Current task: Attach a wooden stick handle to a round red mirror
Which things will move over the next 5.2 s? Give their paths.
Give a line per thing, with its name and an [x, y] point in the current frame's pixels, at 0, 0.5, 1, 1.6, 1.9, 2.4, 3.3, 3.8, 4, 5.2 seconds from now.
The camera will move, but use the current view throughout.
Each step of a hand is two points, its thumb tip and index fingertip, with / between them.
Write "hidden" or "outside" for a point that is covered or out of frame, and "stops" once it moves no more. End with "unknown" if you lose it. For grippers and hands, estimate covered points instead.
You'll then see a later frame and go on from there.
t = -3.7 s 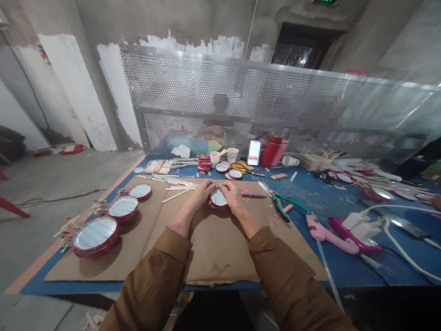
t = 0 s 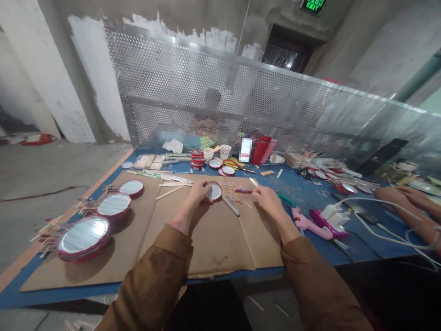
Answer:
small round red mirror: [213, 191] [214, 192] [217, 196] [215, 194] [215, 198] [214, 192] [209, 186] [207, 182] [206, 184] [216, 190]
left hand: [213, 187]/[214, 186] [214, 187]/[214, 187] [220, 189]/[219, 190] [217, 188]/[215, 190] [218, 192]/[215, 192] [210, 185]/[212, 186] [203, 181]/[206, 180] [200, 175]/[202, 175] [203, 177]/[204, 176] [217, 180]/[211, 181]
right hand: [255, 193]/[252, 197] [245, 204]/[247, 209] [217, 182]/[219, 185] [219, 184]/[218, 187] [221, 180]/[221, 184] [220, 181]/[222, 184] [210, 195]/[211, 198] [213, 190]/[217, 191] [215, 186]/[219, 185] [219, 186]/[215, 186]

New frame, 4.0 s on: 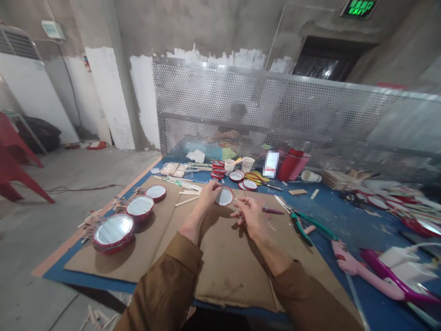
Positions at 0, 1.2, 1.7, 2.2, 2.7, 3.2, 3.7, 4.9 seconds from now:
small round red mirror: [224, 197] [234, 205] [234, 205] [234, 205] [238, 201] [242, 197] [242, 198] [232, 213]
left hand: [222, 189]/[222, 188] [236, 194]/[230, 193] [234, 196]/[232, 194] [232, 194]/[230, 194] [238, 195]/[233, 194] [236, 205]/[242, 194] [232, 204]/[241, 192] [230, 206]/[233, 207]
right hand: [234, 200]/[238, 199] [238, 201]/[233, 200] [238, 201]/[234, 200] [237, 202]/[233, 200] [239, 200]/[240, 200] [245, 199]/[245, 199] [242, 198]/[244, 200] [240, 190]/[240, 190]

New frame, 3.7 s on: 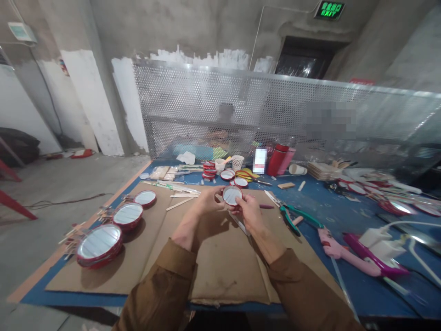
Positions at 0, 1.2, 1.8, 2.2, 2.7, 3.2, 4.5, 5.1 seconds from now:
small round red mirror: [232, 196] [224, 212] [226, 207] [227, 210] [224, 206] [225, 207] [216, 197] [218, 195]
left hand: [223, 203]/[231, 191] [222, 205]/[225, 206] [228, 197]/[229, 193] [231, 200]/[231, 202] [229, 197]/[227, 201] [225, 198]/[227, 200] [210, 186]/[212, 188] [210, 185]/[214, 185]
right hand: [232, 196]/[234, 198] [232, 189]/[232, 189] [225, 193]/[229, 196] [229, 196]/[232, 198] [226, 190]/[230, 196] [228, 200]/[234, 203] [221, 208]/[226, 208] [215, 205]/[221, 206]

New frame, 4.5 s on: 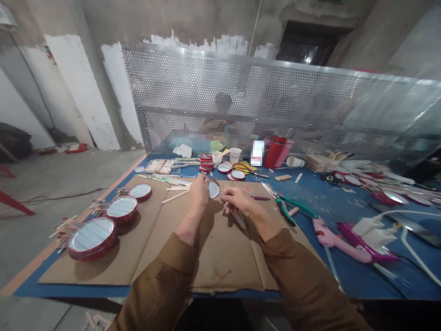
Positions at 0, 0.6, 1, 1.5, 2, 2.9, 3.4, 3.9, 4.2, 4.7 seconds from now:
right hand: [217, 200]/[222, 200] [211, 197]/[217, 198] [215, 197]/[222, 197] [213, 198]/[221, 197] [219, 190]/[217, 186] [226, 184]/[228, 182] [221, 187]/[221, 184] [220, 189]/[218, 183] [222, 190]/[216, 183] [225, 186]/[222, 180]

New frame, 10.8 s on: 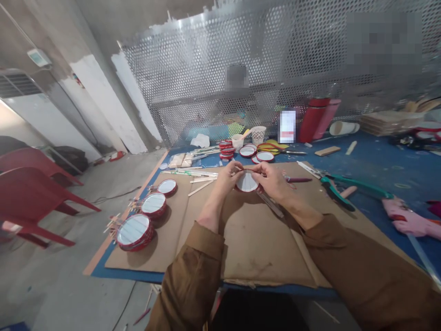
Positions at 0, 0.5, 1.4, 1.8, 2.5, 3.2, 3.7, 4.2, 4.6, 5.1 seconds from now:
small round red mirror: [247, 181] [249, 179] [250, 182] [246, 177] [240, 174] [238, 171] [234, 172] [251, 184] [252, 188] [250, 187]
purple pen-shaped tool: [298, 179] [298, 179] [298, 179] [298, 179] [298, 179] [298, 179] [298, 179] [290, 180] [289, 176] [283, 172]
left hand: [243, 173]/[242, 170] [244, 171]/[242, 166] [248, 172]/[247, 173] [240, 168]/[240, 168] [232, 165]/[232, 165] [230, 164]/[229, 164] [229, 163]/[229, 167] [249, 173]/[247, 178] [252, 178]/[252, 180] [250, 177]/[250, 180]
right hand: [248, 173]/[251, 173] [251, 172]/[252, 172] [252, 172]/[252, 171] [252, 171]/[252, 169] [246, 179]/[245, 181] [243, 179]/[245, 182] [292, 170]/[291, 174] [281, 176]/[293, 181] [277, 166]/[279, 171] [294, 175]/[289, 177]

